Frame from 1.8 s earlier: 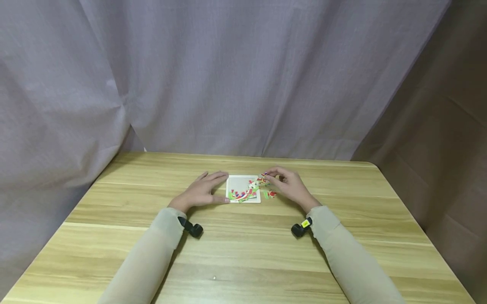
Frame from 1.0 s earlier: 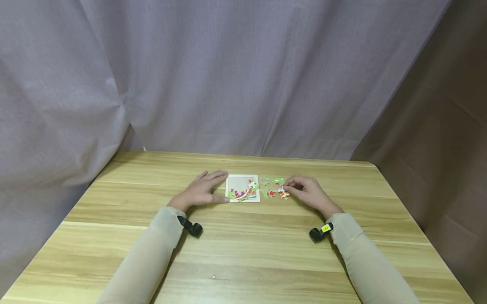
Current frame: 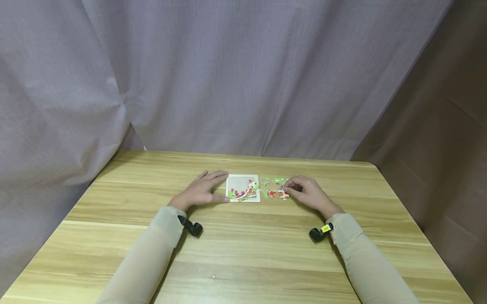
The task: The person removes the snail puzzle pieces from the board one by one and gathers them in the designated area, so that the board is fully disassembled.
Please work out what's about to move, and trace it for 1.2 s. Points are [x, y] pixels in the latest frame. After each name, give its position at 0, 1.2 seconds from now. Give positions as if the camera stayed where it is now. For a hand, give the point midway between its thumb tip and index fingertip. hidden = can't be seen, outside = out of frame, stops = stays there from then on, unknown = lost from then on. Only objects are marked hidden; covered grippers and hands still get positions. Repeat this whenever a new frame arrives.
right hand: [292, 189] [271, 179]

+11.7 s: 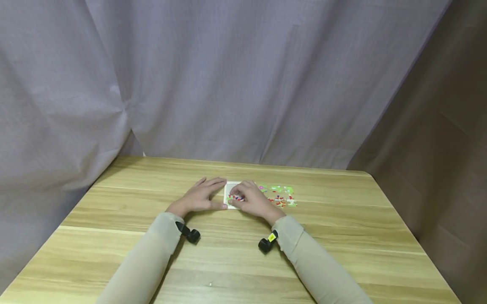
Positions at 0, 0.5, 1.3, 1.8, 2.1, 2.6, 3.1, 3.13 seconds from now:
green corner puzzle piece with shell edge: [233, 198] [232, 198] [232, 197] [230, 198] [230, 197] [231, 197] [242, 201] [243, 201]
right hand: [238, 198] [237, 197] [238, 198] [235, 195] [235, 193] [237, 192] [249, 196] [249, 196]

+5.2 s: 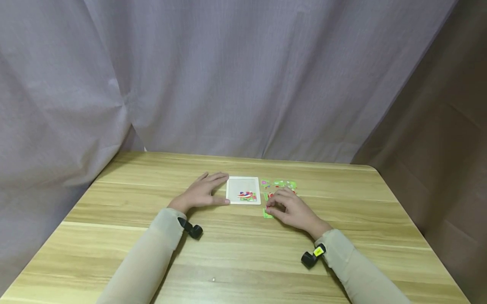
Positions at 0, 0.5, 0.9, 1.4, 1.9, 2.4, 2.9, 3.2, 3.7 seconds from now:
right hand: [274, 208] [274, 209] [275, 208] [274, 208] [275, 209] [275, 208] [275, 207] [275, 206] [263, 189]

